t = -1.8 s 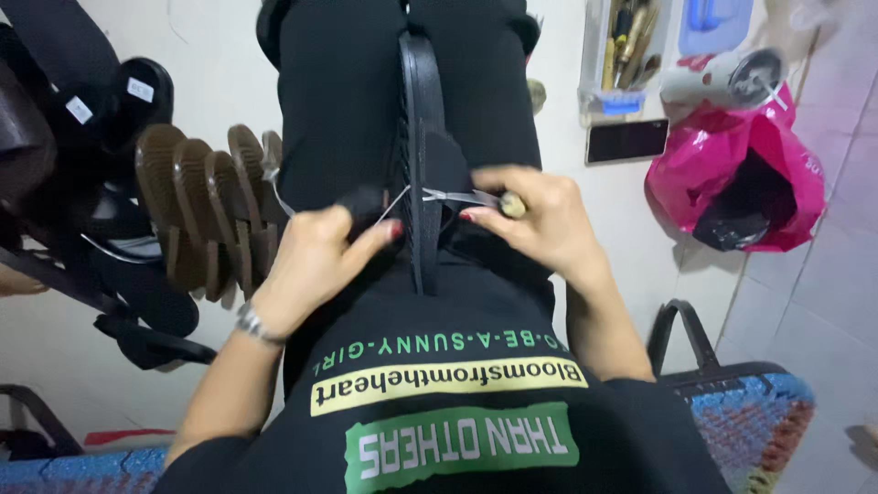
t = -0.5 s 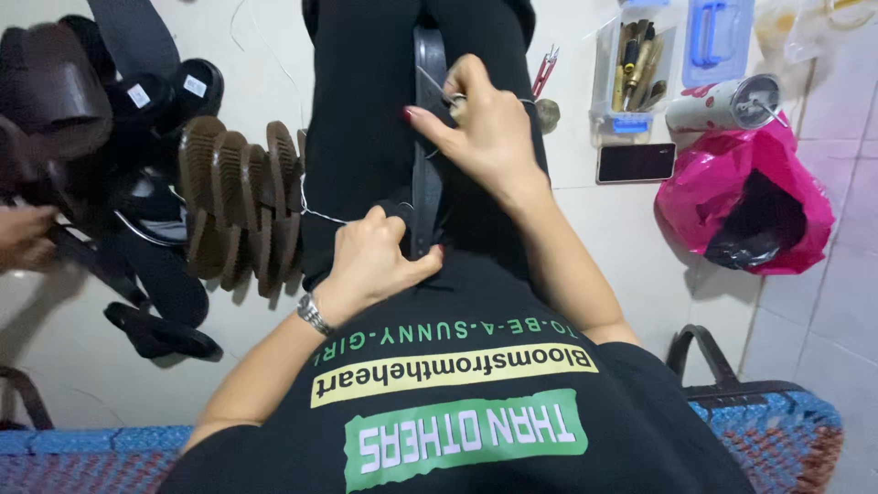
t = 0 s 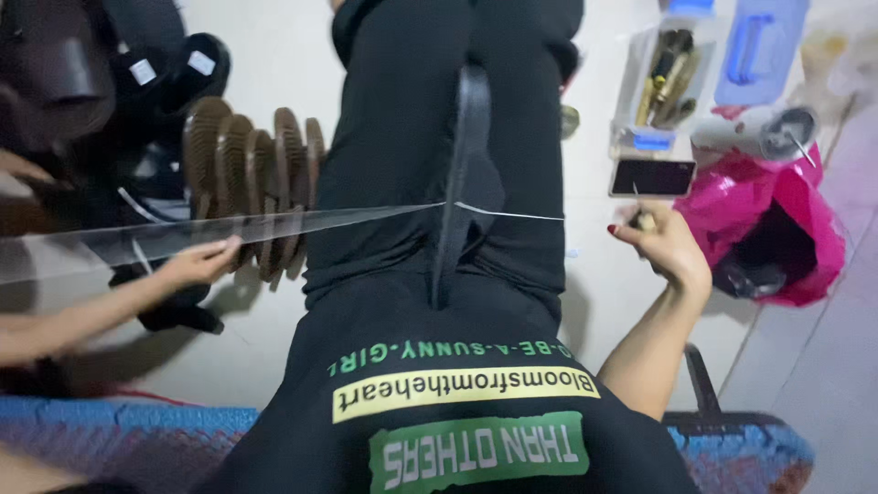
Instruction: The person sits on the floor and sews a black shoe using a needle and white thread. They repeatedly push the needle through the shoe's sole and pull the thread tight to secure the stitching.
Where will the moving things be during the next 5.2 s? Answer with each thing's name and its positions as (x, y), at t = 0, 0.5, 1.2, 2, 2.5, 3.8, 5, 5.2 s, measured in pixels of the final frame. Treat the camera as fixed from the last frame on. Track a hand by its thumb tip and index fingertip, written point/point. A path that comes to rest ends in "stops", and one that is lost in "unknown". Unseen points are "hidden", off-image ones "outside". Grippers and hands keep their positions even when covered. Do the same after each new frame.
black sandal: (464, 185) (464, 185) (467, 169) (468, 166) (469, 164) (463, 179) (454, 180) (454, 180)
wooden-handled sewing awl: (641, 215) (571, 127) (527, 200) (527, 196) (508, 195) (555, 229) (873, 236) (686, 225)
right hand: (613, 235)/(622, 230) (568, 142)/(565, 124) (518, 224)/(486, 193) (522, 226)/(485, 190) (494, 216)/(472, 187) (500, 247)/(505, 231) (862, 208)/(873, 192) (649, 210)/(658, 171)

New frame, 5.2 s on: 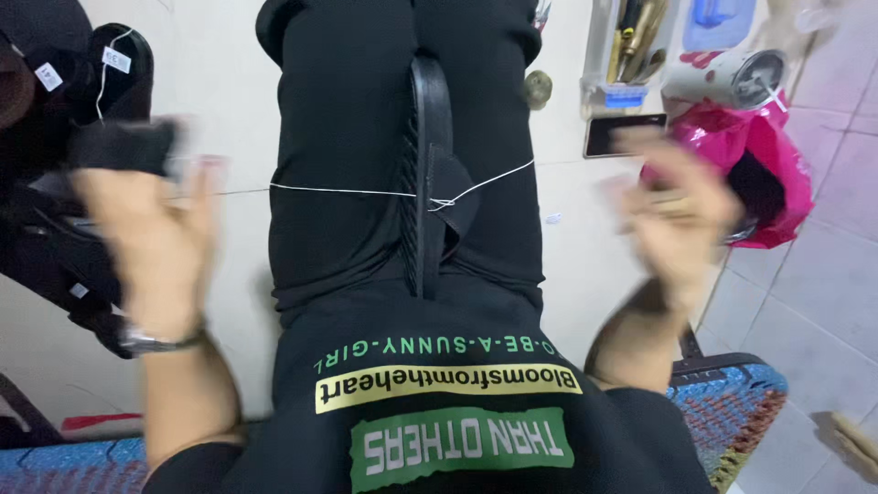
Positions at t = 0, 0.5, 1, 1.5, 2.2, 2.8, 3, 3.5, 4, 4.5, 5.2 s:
wooden-handled sewing awl: (669, 204) (557, 156) (603, 112) (499, 193) (479, 196) (458, 184) (457, 184) (524, 214) (523, 196) (509, 226) (528, 213)
white thread: (439, 202) (442, 201) (430, 190) (431, 196) (431, 196) (419, 193) (419, 203) (447, 192) (455, 194) (457, 203) (446, 196)
left hand: (219, 182)/(201, 149) (398, 226)/(374, 189) (237, 247)/(246, 242) (418, 259)/(411, 103) (433, 258)/(430, 116) (403, 218)/(407, 192) (431, 225)/(418, 200) (455, 240)/(400, 216) (456, 237)/(404, 224) (406, 232)/(376, 171) (385, 252)/(384, 204)
right hand: (631, 191)/(638, 151) (542, 172)/(531, 181) (568, 128)/(575, 91) (496, 217)/(461, 185) (472, 215)/(445, 187) (470, 200)/(468, 186) (470, 199)/(461, 182) (489, 239)/(480, 208) (481, 214)/(486, 213) (525, 225)/(505, 201) (488, 229)/(494, 191)

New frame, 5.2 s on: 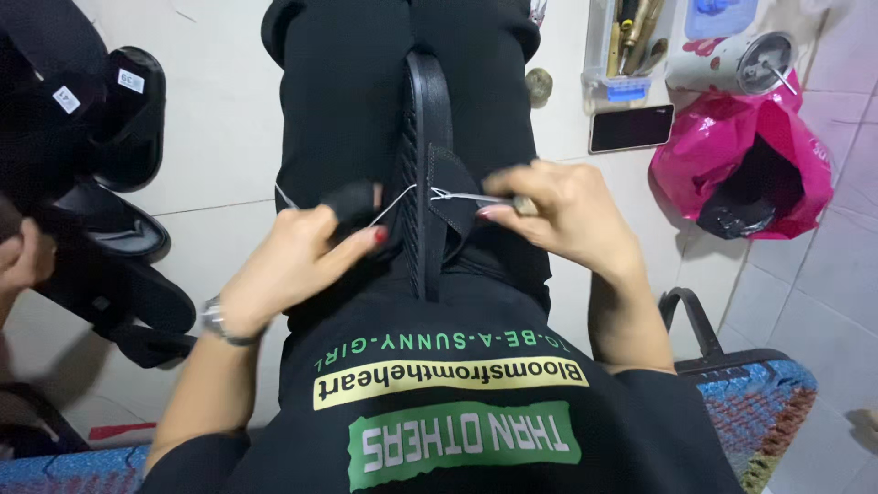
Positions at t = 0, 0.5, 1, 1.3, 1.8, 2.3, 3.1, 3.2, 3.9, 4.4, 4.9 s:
black sandal: (429, 178) (433, 170) (430, 175) (434, 172) (434, 174) (437, 181) (444, 180) (442, 179) (447, 180) (435, 183) (424, 175)
wooden-handled sewing awl: (523, 206) (540, 112) (500, 190) (499, 184) (501, 182) (465, 185) (522, 208) (549, 220) (539, 207) (491, 196) (577, 191)
white thread: (439, 193) (438, 183) (431, 189) (431, 189) (431, 189) (431, 189) (441, 187) (441, 186) (456, 188) (447, 185) (440, 181)
left hand: (382, 252)/(379, 205) (393, 252)/(343, 278) (231, 179)/(173, 152) (421, 245)/(393, 95) (437, 247)/(426, 106) (417, 234)/(392, 161) (453, 228)/(412, 174) (446, 227)/(396, 156) (453, 232)/(421, 155) (402, 209)/(395, 180) (318, 172)/(303, 140)
right hand: (482, 225)/(487, 186) (480, 113)/(495, 128) (512, 211)/(477, 174) (500, 209)/(459, 178) (500, 213)/(456, 176) (467, 208)/(471, 187) (532, 229)/(488, 199) (555, 246)/(519, 203) (509, 227)/(522, 220) (505, 194)/(483, 169) (555, 174)/(561, 135)

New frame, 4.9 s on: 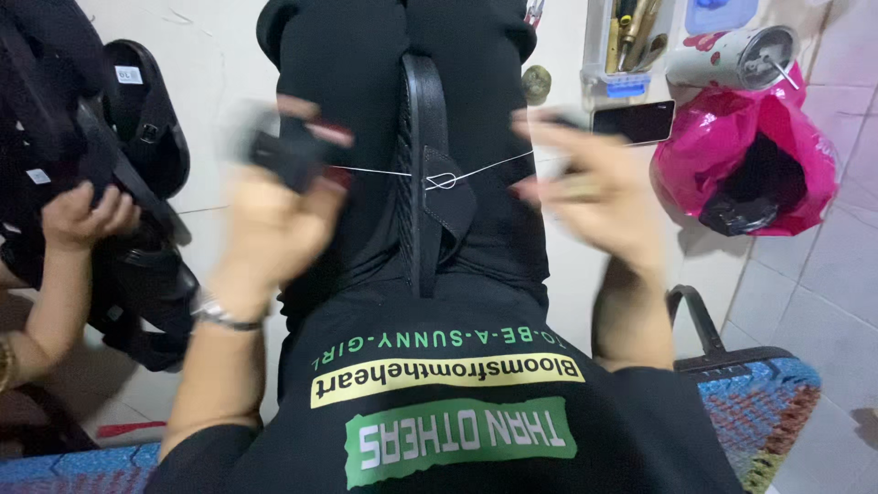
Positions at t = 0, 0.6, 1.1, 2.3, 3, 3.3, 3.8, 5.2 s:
black sandal: (424, 174) (425, 182) (433, 177) (438, 178) (447, 172) (444, 175) (449, 182) (437, 186)
wooden-handled sewing awl: (576, 189) (524, 120) (580, 94) (504, 175) (464, 159) (459, 163) (550, 210) (845, 129)
white thread: (439, 180) (439, 182) (443, 156) (436, 178) (414, 190) (425, 172) (455, 181) (445, 177)
left hand: (319, 172)/(305, 140) (394, 225)/(340, 238) (301, 272)/(314, 266) (440, 243)/(424, 99) (392, 238)/(389, 232) (426, 203)/(415, 179) (452, 226)/(405, 149) (203, 172)/(180, 140)
right hand: (554, 173)/(560, 134) (473, 127)/(474, 140) (538, 97)/(544, 104) (500, 204)/(456, 167) (476, 185)/(484, 175) (473, 185)/(465, 166) (528, 230)/(513, 189) (827, 100)/(850, 64)

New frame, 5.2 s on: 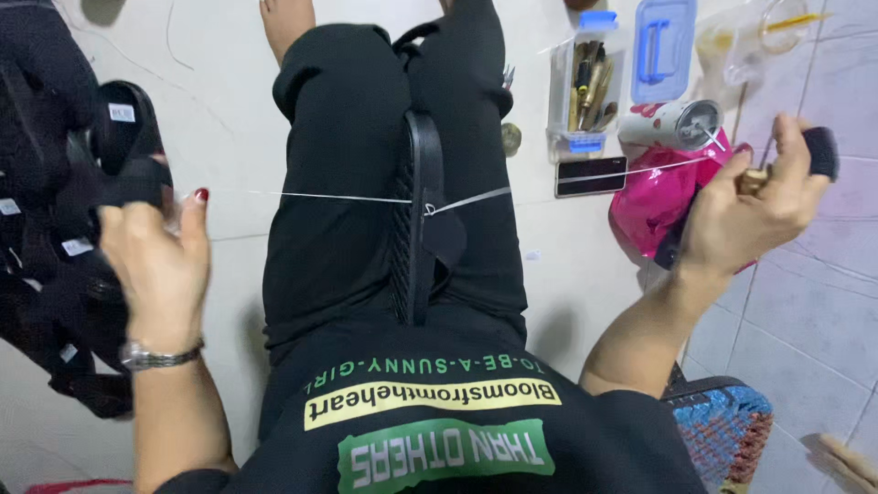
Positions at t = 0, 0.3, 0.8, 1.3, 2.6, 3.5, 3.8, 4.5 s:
wooden-handled sewing awl: (753, 180) (496, 224) (509, 147) (491, 206) (464, 199) (443, 194) (449, 192) (522, 240)
white thread: (429, 209) (429, 209) (429, 195) (409, 208) (409, 208) (398, 199) (407, 208) (426, 206)
left hand: (198, 194)/(180, 164) (379, 244)/(375, 212) (384, 263)/(337, 289) (217, 193)/(166, 175) (416, 241)/(397, 158) (386, 206)/(385, 191) (403, 231)/(398, 209) (417, 245)/(367, 187)
right hand: (738, 157)/(752, 132) (460, 238)/(462, 199) (462, 133)/(477, 156) (490, 225)/(462, 187) (451, 218)/(441, 193) (454, 209)/(441, 192) (454, 208)/(442, 189) (517, 263)/(500, 214)

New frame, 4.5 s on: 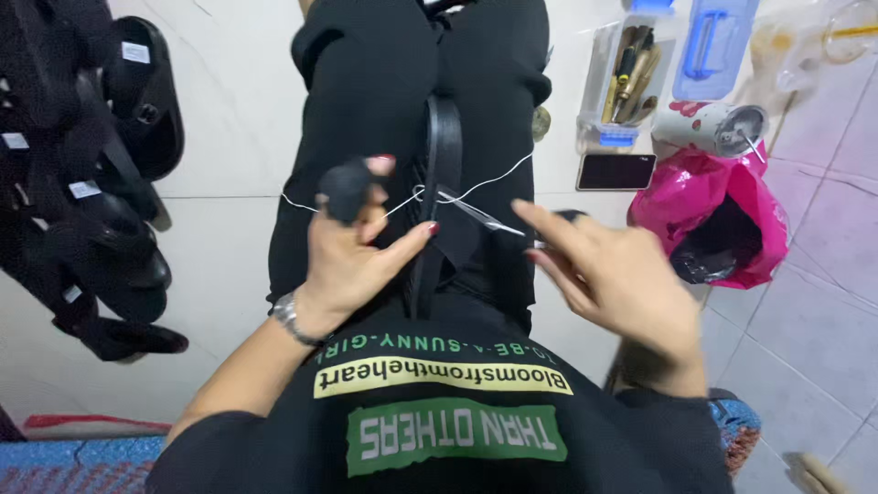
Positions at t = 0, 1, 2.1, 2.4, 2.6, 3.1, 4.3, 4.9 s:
wooden-handled sewing awl: (543, 244) (512, 230) (555, 136) (594, 128) (511, 203) (511, 194) (464, 186) (526, 212)
white thread: (446, 198) (463, 193) (461, 190) (449, 190) (450, 194) (450, 194) (432, 185) (446, 191)
left hand: (432, 238)/(387, 173) (419, 212)/(414, 175) (403, 253)/(344, 275) (289, 248)/(301, 272) (226, 174)/(170, 137) (440, 248)/(444, 123) (453, 241)/(430, 216) (429, 243)/(392, 155)
right hand: (535, 268)/(523, 215) (520, 234)/(498, 205) (508, 128)/(513, 146) (550, 127)/(557, 118) (518, 218)/(493, 177) (501, 217)/(471, 185) (479, 210)/(463, 184) (485, 213)/(492, 187)

